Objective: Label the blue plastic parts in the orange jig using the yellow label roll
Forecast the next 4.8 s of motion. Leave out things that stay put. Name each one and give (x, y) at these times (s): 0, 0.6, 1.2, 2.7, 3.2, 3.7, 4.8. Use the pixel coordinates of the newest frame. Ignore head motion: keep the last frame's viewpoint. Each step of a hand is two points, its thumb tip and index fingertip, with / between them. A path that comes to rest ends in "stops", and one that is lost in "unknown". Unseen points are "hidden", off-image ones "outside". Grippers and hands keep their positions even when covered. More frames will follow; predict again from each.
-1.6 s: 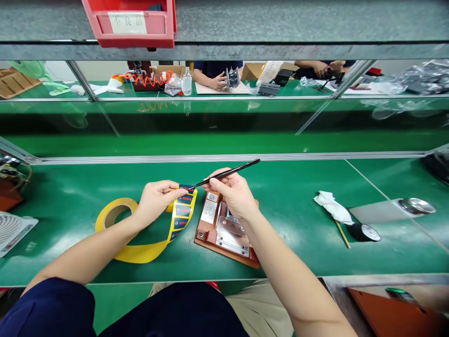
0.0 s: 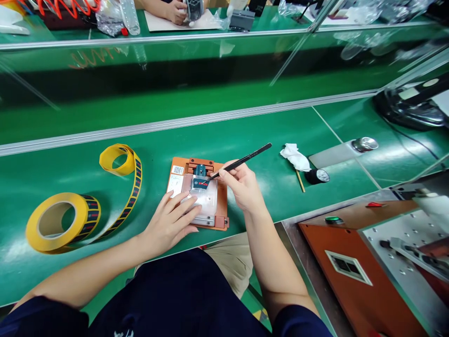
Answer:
black tweezers: (240, 162) (241, 162) (248, 159) (258, 188) stops
blue plastic part: (201, 176) (201, 176) (201, 176) (201, 176) (199, 178) (221, 182) (202, 184)
clear hinged jig cover: (203, 202) (203, 202) (203, 202) (198, 245) (195, 253) stops
left hand: (193, 225)/(202, 208) (200, 227)/(204, 200) (206, 229)/(207, 190) (191, 255)/(198, 253) (192, 239)/(205, 236) (223, 169)/(223, 156) (215, 165)/(210, 173)
right hand: (220, 170)/(222, 169) (221, 170)/(221, 170) (234, 161)/(234, 161) (207, 194)/(196, 187) (192, 192)/(206, 182) (218, 193)/(217, 185) unknown

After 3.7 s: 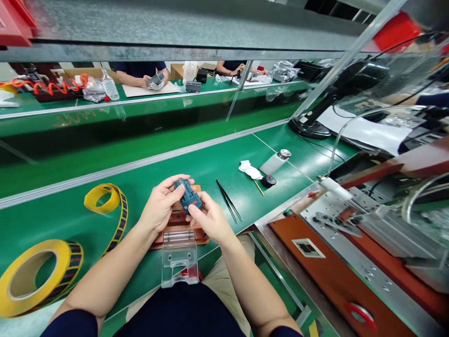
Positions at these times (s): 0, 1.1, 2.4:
blue plastic part: (188, 196) (172, 199) outside
left hand: (186, 185)/(188, 178) (181, 185)/(180, 191) (429, 306)/(399, 279)

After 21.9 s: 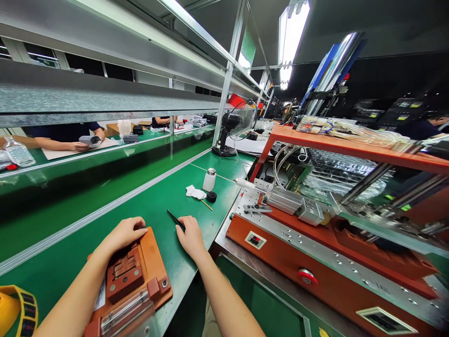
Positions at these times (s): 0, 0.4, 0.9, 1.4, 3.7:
black tweezers: (177, 222) (178, 221) (178, 222) (178, 222) (194, 240)
left hand: (147, 229)/(144, 231) (146, 229)/(144, 231) (146, 229)/(144, 231) (146, 229)/(144, 231) (179, 239)/(174, 236)

